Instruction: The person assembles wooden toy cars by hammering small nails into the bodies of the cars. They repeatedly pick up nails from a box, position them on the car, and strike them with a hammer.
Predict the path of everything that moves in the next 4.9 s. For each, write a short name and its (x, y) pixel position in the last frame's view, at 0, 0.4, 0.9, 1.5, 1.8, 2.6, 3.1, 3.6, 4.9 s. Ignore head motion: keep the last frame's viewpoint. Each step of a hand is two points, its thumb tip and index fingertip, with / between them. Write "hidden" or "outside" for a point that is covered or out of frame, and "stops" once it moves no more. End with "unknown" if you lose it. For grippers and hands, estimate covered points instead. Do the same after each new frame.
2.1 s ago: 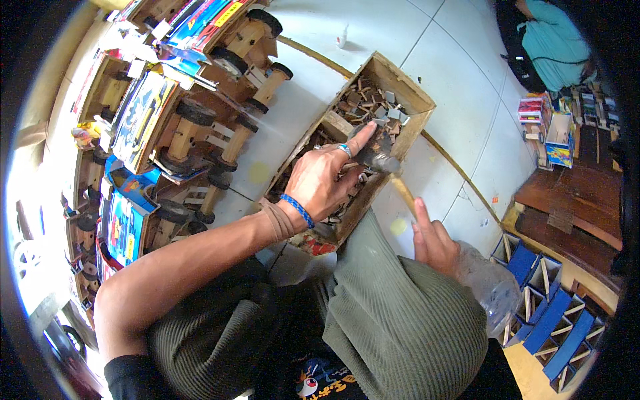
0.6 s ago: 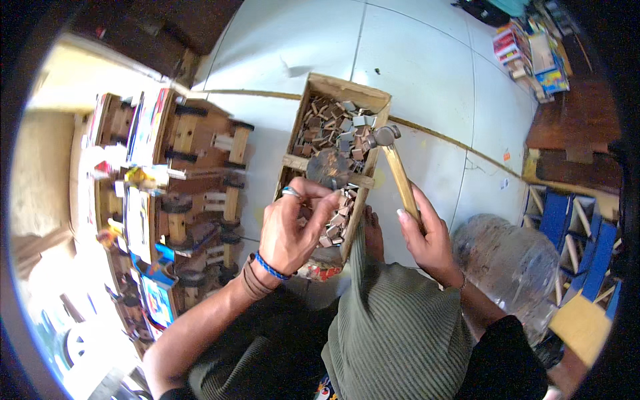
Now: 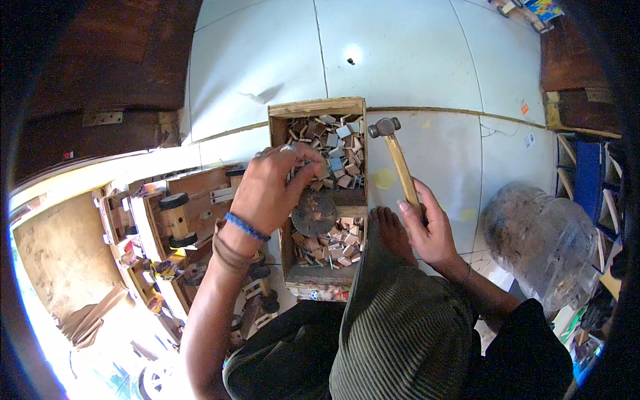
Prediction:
wooden-handled hammer: (401, 168) (407, 174) (411, 174) (411, 175) (410, 165) (394, 155) (162, 193) (158, 301) (177, 296)
small wooden tile with nail: hidden hidden hidden hidden (319, 160) (259, 226) (187, 361) (199, 358) (209, 350)
left hand: (313, 167)/(313, 158) (327, 169)/(337, 159) (343, 168)/(343, 162) (352, 165)/(350, 150) (330, 167)/(326, 163) (257, 236)/(258, 219) (198, 370)/(183, 354) (207, 365)/(196, 350) (217, 354)/(206, 350)
right hand: (404, 204)/(408, 178) (408, 207)/(412, 186) (412, 206)/(416, 181) (411, 210)/(415, 189) (411, 202)/(415, 176) (397, 203)/(398, 167) (222, 250)/(188, 194) (198, 331)/(170, 294) (213, 328)/(191, 291)

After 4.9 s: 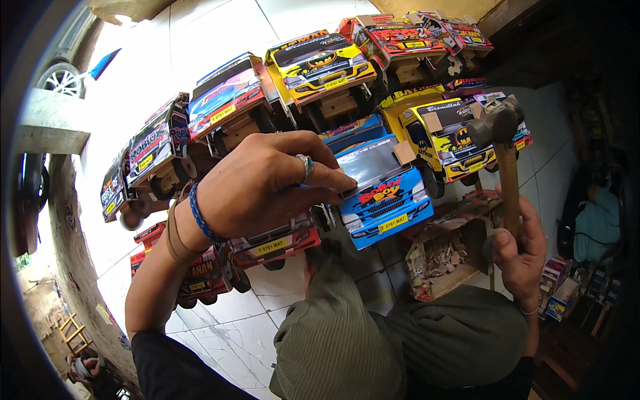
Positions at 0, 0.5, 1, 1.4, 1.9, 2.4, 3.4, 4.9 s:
wooden-handled hammer: (508, 183) (504, 183) (500, 184) (435, 201) (421, 195) (407, 185) (403, 169) (458, 194)
small wooden tile with nail: (346, 189) hidden hidden hidden hidden (334, 185) (331, 176) (336, 184)
left hand: (323, 202)/(352, 185) (329, 200)/(353, 186) (317, 200)/(354, 187) (316, 205)/(348, 184) (313, 201)/(363, 184) (319, 214)/(359, 195) (311, 206)/(352, 192) (332, 226)/(353, 190)
right hand: (498, 233)/(499, 192) (496, 231)/(497, 192) (493, 233)/(497, 187) (464, 246)/(455, 201) (442, 241)/(442, 189) (430, 239)/(430, 183) (425, 222)/(425, 167) (471, 231)/(473, 200)

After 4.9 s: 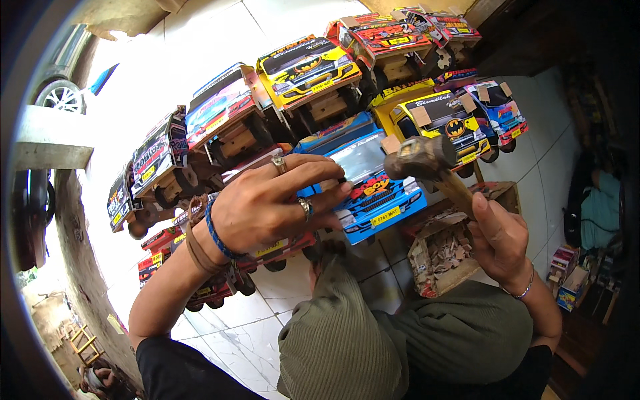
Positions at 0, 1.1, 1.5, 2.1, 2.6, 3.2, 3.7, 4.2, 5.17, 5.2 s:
wooden-handled hammer: (452, 186) (421, 200) (432, 198) (430, 186) (421, 191) (462, 195) (469, 203) (425, 191) (393, 155) (392, 156)
left hand: (328, 225)/(346, 189) (329, 223)/(344, 189) (330, 225)/(345, 192) (313, 203)/(340, 181) (316, 195)/(342, 180) (325, 199)/(339, 179) (323, 196)/(341, 179) (328, 197)/(340, 178) (323, 200)/(337, 175) (323, 199)/(337, 176)
right hand: (469, 223)/(466, 191) (457, 229)/(441, 206) (464, 227)/(447, 205) (468, 223)/(451, 193) (464, 221)/(438, 198) (483, 228)/(471, 208) (473, 227)/(457, 203) (460, 229)/(443, 196) (405, 222)/(412, 133) (405, 221)/(411, 133)

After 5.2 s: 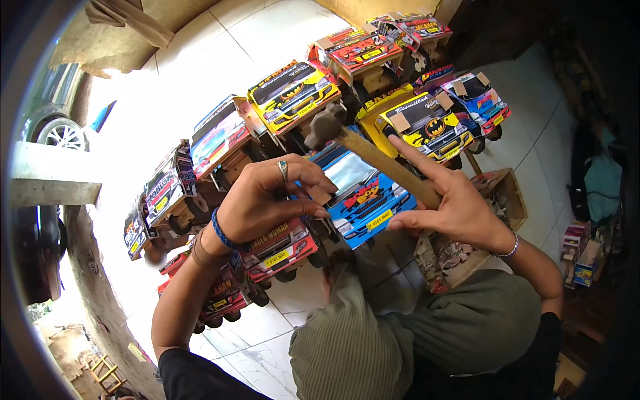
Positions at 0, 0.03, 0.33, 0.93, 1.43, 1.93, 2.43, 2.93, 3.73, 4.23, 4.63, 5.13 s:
wooden-handled hammer: (380, 162) (379, 164) (370, 163) (458, 171) (476, 269) (455, 252) (447, 249) (496, 247) (492, 214) (485, 203) (482, 141) (469, 134)
small wooden tile with nail: hidden hidden hidden hidden hidden hidden hidden (478, 272) (249, 198) (256, 92) (305, 69) (316, 67)
left hand: (321, 211)/(330, 187) (320, 211)/(331, 189) (321, 216)/(335, 190) (340, 233)/(353, 130) (352, 232)/(371, 137) (343, 233)/(360, 127) (354, 259)/(359, 142) (448, 277)/(483, 246) (229, 212)/(244, 179) (246, 103)/(259, 81) (294, 69)/(303, 66) (306, 64)/(315, 67)
right hand: (400, 222)/(396, 139) (400, 222)/(394, 139) (389, 216)/(375, 141) (454, 223)/(459, 189) (469, 283)/(477, 282) (458, 267)/(463, 263) (456, 267)/(461, 262) (486, 272)/(479, 277) (469, 243)/(455, 201) (469, 245)/(465, 201) (473, 184)/(463, 146) (463, 170)/(455, 143)

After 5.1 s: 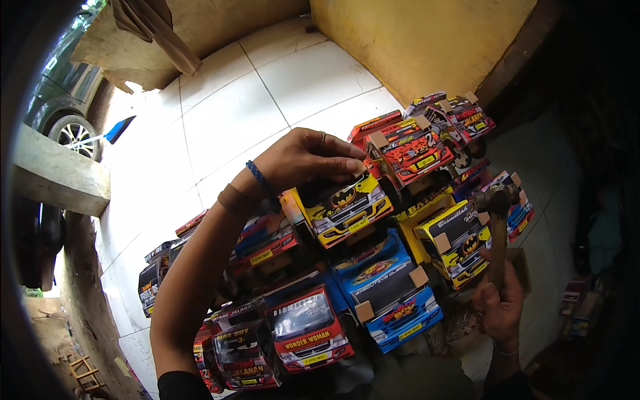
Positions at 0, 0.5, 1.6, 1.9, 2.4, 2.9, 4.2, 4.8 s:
wooden-handled hammer: (497, 248) (489, 241) (448, 199) (418, 199) (409, 194) (406, 195) (539, 293) (512, 299)
left hand: (358, 163)/(362, 159) (365, 166)/(372, 158) (363, 168)/(370, 160) (362, 164)/(371, 158) (358, 166)/(368, 157) (362, 170)/(368, 159) (336, 157)/(342, 145) (323, 146)/(322, 139)
right hand: (486, 285)/(482, 251) (478, 280)/(475, 249) (460, 244)/(455, 194) (449, 245)/(428, 192) (445, 239)/(421, 190) (440, 234)/(415, 196) (532, 284)/(539, 277) (486, 287)/(490, 282)

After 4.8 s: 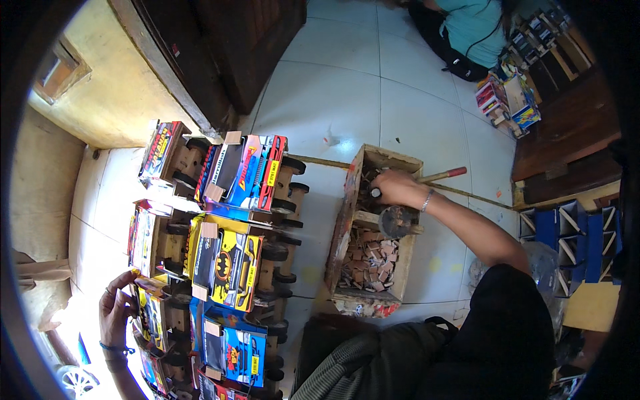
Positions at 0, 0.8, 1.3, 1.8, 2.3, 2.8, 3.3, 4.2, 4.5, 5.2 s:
wooden-handled hammer: (418, 181) (332, 282) (247, 385) (316, 259) (329, 230) (226, 279) (172, 275) (149, 296) (160, 309) (160, 305)
small wooden tile with nail: hidden (259, 297) (128, 348) (138, 316) (144, 316) (147, 313) stops
left hand: (120, 290)/(126, 273) (187, 343)/(170, 294) (133, 371)/(119, 336) (134, 326)/(137, 309) (137, 319)/(140, 305) (139, 315)/(142, 303) stops
right hand: (379, 199)/(380, 190) (257, 290)/(261, 286) (91, 277)/(115, 281) (303, 217)/(258, 229) (352, 280)/(320, 251) (274, 348)/(252, 287) (210, 335)/(199, 271) (187, 324)/(151, 289) (195, 322)/(154, 307) (196, 318)/(156, 305)

